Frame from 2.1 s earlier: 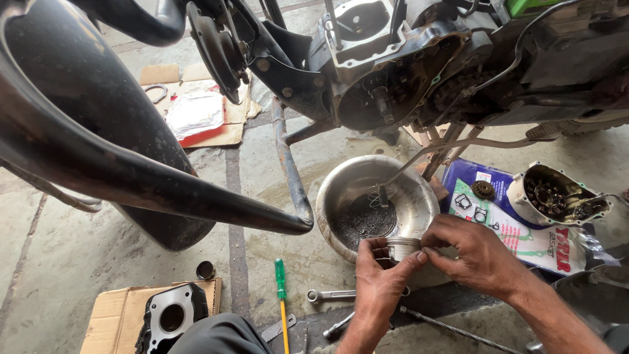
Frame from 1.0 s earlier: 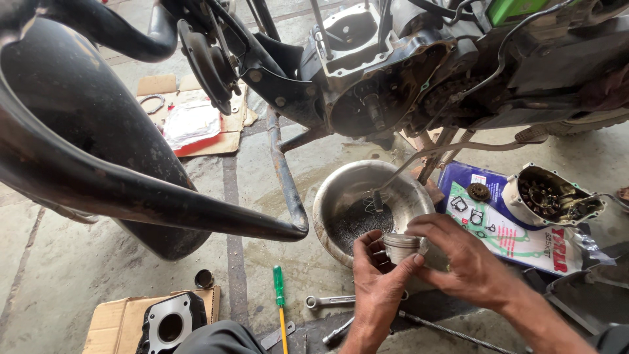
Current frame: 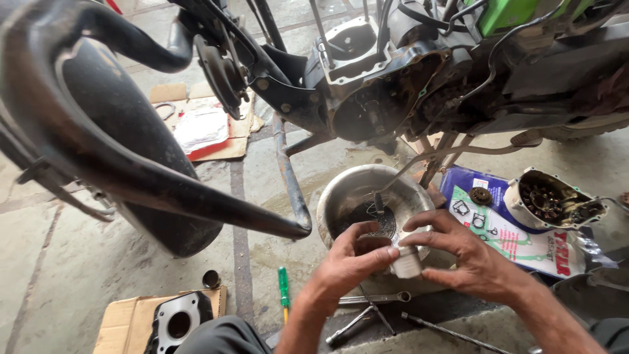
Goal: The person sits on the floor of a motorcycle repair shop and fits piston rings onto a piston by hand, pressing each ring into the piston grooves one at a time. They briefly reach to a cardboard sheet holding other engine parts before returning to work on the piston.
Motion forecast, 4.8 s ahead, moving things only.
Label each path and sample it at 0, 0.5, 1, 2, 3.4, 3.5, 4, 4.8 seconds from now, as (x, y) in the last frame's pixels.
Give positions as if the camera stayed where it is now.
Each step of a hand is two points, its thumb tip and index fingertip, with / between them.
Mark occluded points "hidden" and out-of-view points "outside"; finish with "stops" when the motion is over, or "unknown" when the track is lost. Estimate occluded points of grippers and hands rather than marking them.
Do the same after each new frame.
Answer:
silver piston: (406, 261) (401, 268) (359, 241) (380, 225) (406, 263) (406, 262) (403, 259) (394, 246)
thin dark piston ring: hidden hidden hidden (391, 205) (409, 229) (410, 232) (403, 239) (401, 232)
left hand: (392, 251)/(376, 226) (397, 280)/(370, 250) (363, 244)/(343, 232) (380, 232)/(376, 212) (406, 276)/(391, 242) (406, 273)/(390, 241) (406, 268)/(391, 240) (394, 255)/(383, 228)
right hand: (425, 280)/(399, 244) (419, 291)/(397, 251) (392, 212)/(394, 201) (392, 206)/(393, 200) (426, 236)/(422, 220) (427, 238)/(425, 216) (420, 244)/(420, 236) (425, 238)/(424, 232)

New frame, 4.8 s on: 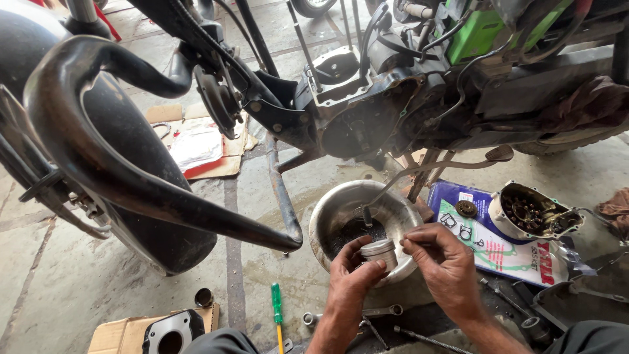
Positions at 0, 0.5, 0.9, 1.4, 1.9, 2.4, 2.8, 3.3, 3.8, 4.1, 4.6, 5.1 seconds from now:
silver piston: (379, 256) (381, 256) (383, 256) (383, 256) (383, 256) (385, 257) (386, 262) (384, 262) (380, 258) (377, 257) (382, 264) (385, 270)
thin dark piston ring: (385, 242) (385, 243) (388, 242) (386, 244) (386, 245) (386, 246) (388, 252) (384, 254) (380, 249) (376, 247) (384, 258) (388, 265)
left hand: (379, 263)/(370, 239) (378, 260)/(371, 238) (376, 261)/(371, 238) (377, 259)/(371, 239) (376, 260)/(372, 240) (379, 261)/(371, 240) (377, 264)/(376, 244) (388, 269)/(371, 244) (388, 263)/(372, 248) (369, 252)/(373, 242) (370, 254)/(386, 258) (366, 253)/(396, 271)
right hand: (407, 246)/(407, 241) (407, 246)/(407, 239) (409, 243)/(410, 237) (407, 245)/(407, 238) (406, 246)/(406, 239) (406, 250)/(403, 242) (408, 255)/(402, 251) (404, 262)/(399, 256) (400, 263)/(393, 256) (397, 266)/(385, 252) (397, 270)/(381, 262) (397, 271)/(383, 258)

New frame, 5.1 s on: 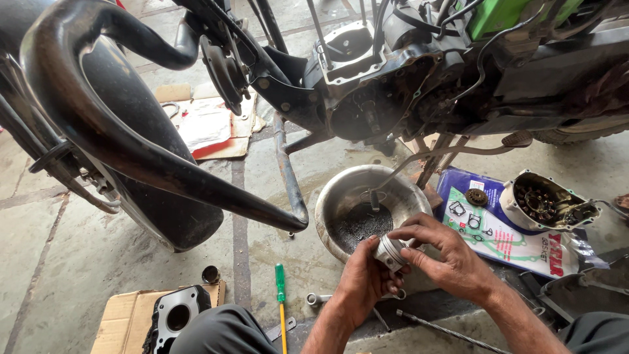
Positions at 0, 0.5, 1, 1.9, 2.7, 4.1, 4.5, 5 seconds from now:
silver piston: (391, 254) (392, 253) (392, 254) (395, 251) (395, 257) (396, 262) (392, 251) (366, 237)
left hand: (372, 236)/(402, 255) (371, 236)/(402, 260) (375, 237)/(404, 262) (398, 257)/(401, 237) (401, 273)/(390, 218) (398, 285)/(398, 224) (394, 275)/(388, 233) (344, 231)/(379, 232)
right hand: (403, 255)/(389, 241) (401, 249)/(390, 238) (400, 251)/(389, 237) (405, 269)/(396, 240) (410, 280)/(393, 238) (402, 289)/(387, 238) (404, 290)/(389, 242) (386, 263)/(385, 231)

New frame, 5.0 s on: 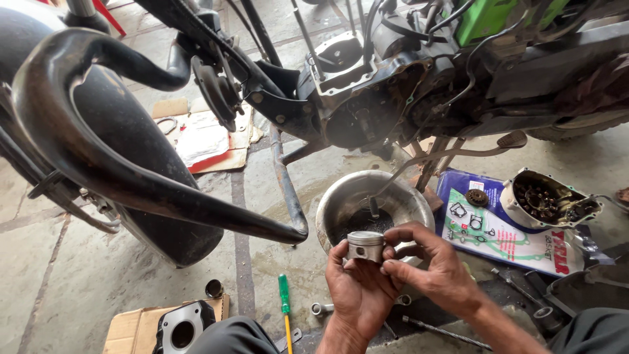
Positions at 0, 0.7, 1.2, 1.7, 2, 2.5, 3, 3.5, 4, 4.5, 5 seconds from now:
left hand: (343, 241)/(377, 241) (346, 240)/(378, 240) (344, 240)/(377, 241) (345, 238)/(372, 238) (343, 238)/(370, 233) (339, 242)/(368, 237) (345, 241)/(373, 240) (349, 244)/(368, 245) stops
right hand: (386, 272)/(384, 240) (385, 265)/(385, 241) (378, 268)/(381, 245) (377, 269)/(378, 249) (378, 268)/(374, 248) (380, 266)/(369, 248) (380, 259)/(372, 235) (379, 259)/(371, 243) (379, 263)/(369, 253) (380, 254)/(382, 244) (382, 255)/(388, 250)

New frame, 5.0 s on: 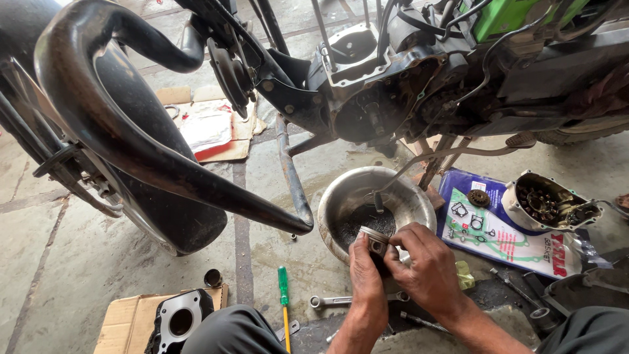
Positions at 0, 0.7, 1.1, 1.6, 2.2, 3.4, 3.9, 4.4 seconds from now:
right hand: (390, 248)/(396, 243) (387, 252)/(388, 243) (382, 253)/(382, 239) (381, 253)/(380, 242) (391, 248)/(394, 245) (391, 254)/(390, 243) (383, 248)/(388, 235) (387, 247)/(383, 239)

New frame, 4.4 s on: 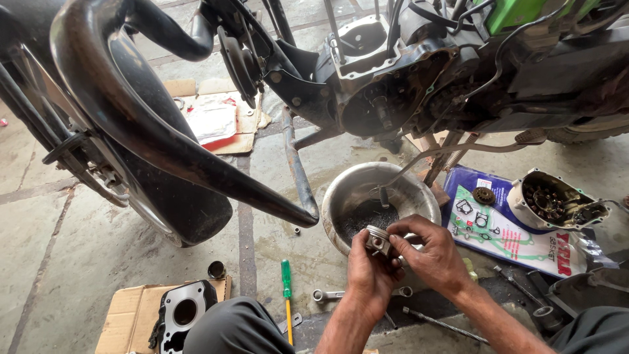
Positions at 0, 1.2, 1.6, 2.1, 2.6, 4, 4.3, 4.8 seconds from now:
silver piston: (378, 241) (383, 249) (383, 249) (386, 245) (387, 245) (357, 241) (352, 240) (350, 236)
left hand: (364, 233)/(389, 242) (367, 237)/(393, 251) (367, 237)/(393, 252) (373, 235)/(394, 245) (374, 233)/(396, 245) (369, 236)/(347, 237) (367, 240)/(342, 233) (358, 232)/(343, 230)
right hand: (393, 240)/(389, 232) (395, 243)/(389, 239) (390, 244)/(387, 239) (394, 241)/(391, 235) (397, 243)/(391, 231) (392, 191)/(395, 186) stops

